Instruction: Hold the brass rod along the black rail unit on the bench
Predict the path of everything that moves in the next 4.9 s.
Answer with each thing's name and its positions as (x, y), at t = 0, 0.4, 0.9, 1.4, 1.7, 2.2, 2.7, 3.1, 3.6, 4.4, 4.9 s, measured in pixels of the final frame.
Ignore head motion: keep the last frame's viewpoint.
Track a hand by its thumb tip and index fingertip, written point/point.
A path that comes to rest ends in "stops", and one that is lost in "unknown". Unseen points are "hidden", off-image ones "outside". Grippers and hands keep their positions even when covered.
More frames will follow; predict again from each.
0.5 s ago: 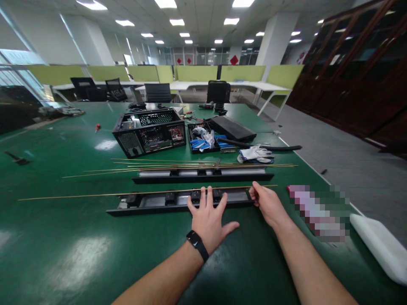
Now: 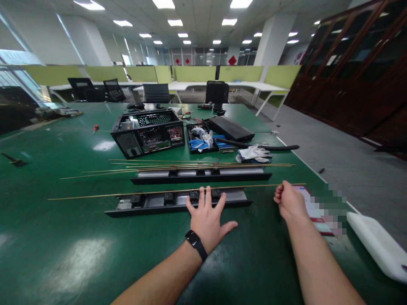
long thin brass rod: (179, 191) (164, 192) (150, 193) (169, 190) (169, 190) (174, 191) stops
right hand: (279, 180)/(282, 186) (263, 180)/(266, 188) (249, 180)/(249, 191) (266, 180)/(269, 187) stops

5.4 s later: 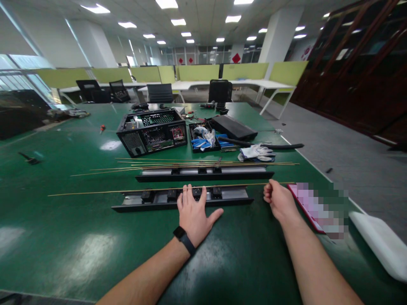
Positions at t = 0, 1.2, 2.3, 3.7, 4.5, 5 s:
long thin brass rod: (175, 188) (175, 188) (175, 188) (156, 190) (177, 189) (156, 191)
left hand: (219, 208)/(205, 187) (236, 227)/(224, 196) (240, 219)/(226, 190) stops
right hand: (267, 178)/(270, 186) (267, 179)/(268, 187) (266, 179)/(268, 187) (249, 178)/(249, 190) (273, 179)/(276, 185) (251, 179)/(252, 191)

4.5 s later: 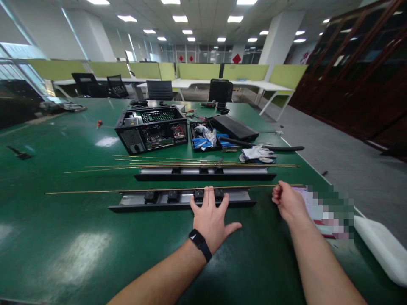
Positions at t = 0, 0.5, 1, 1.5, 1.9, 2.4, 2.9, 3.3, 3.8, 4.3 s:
long thin brass rod: (177, 189) (156, 190) (152, 190) (173, 189) (183, 190) (178, 190) (157, 190) (155, 190) (176, 190) (181, 189)
right hand: (276, 181)/(279, 187) (254, 181)/(254, 193) (249, 180)/(249, 195) (268, 180)/(271, 189) (278, 181)/(282, 189) (273, 180)/(277, 189) (252, 181)/(251, 194) (254, 180)/(254, 193) (275, 179)/(279, 188) (282, 180)/(285, 187)

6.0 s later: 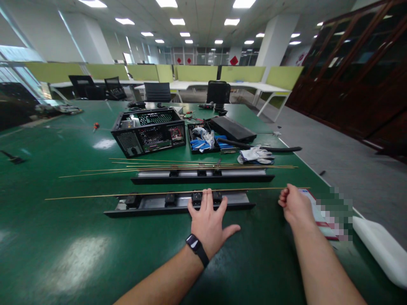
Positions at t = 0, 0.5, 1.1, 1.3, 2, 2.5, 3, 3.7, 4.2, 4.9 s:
long thin brass rod: (179, 192) (160, 193) (147, 193) (154, 194) (166, 192) (150, 194) (162, 193) (178, 193) (189, 192) (172, 193)
right hand: (283, 183)/(288, 189) (260, 181)/(263, 192) (252, 183)/(252, 191) (259, 184)/(260, 190) (266, 183)/(269, 192) (251, 183)/(250, 195) (265, 183)/(267, 191) (284, 185)/(286, 190) unknown

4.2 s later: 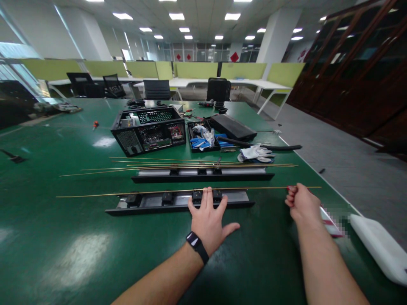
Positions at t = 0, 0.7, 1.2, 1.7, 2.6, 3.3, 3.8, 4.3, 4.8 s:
long thin brass rod: (189, 191) (172, 192) (149, 193) (146, 192) (175, 192) (182, 192) (175, 193) (170, 193) (161, 193)

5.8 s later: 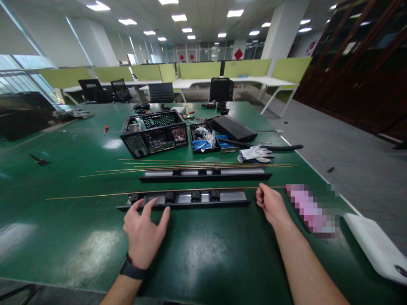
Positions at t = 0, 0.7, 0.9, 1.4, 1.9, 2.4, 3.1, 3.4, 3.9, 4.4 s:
long thin brass rod: (169, 191) (171, 190) (171, 190) (170, 190) (171, 191) (169, 191) (177, 190) (182, 190) (173, 190) (164, 191)
small black socket module: (136, 198) (143, 198) (145, 198) stops
left hand: (165, 207)/(156, 199) (157, 205)/(149, 195) (159, 207)/(151, 196) (181, 219)/(177, 207) (208, 220)/(203, 200) (214, 215)/(204, 192) (215, 213)/(204, 190) stops
right hand: (257, 183)/(260, 192) (257, 183)/(259, 192) (258, 184)/(259, 192) (258, 183)/(259, 192) (257, 183)/(260, 192) (257, 182)/(261, 192) (270, 182)/(274, 190) (275, 183)/(279, 190) (264, 184)/(268, 192) (253, 182)/(257, 193)

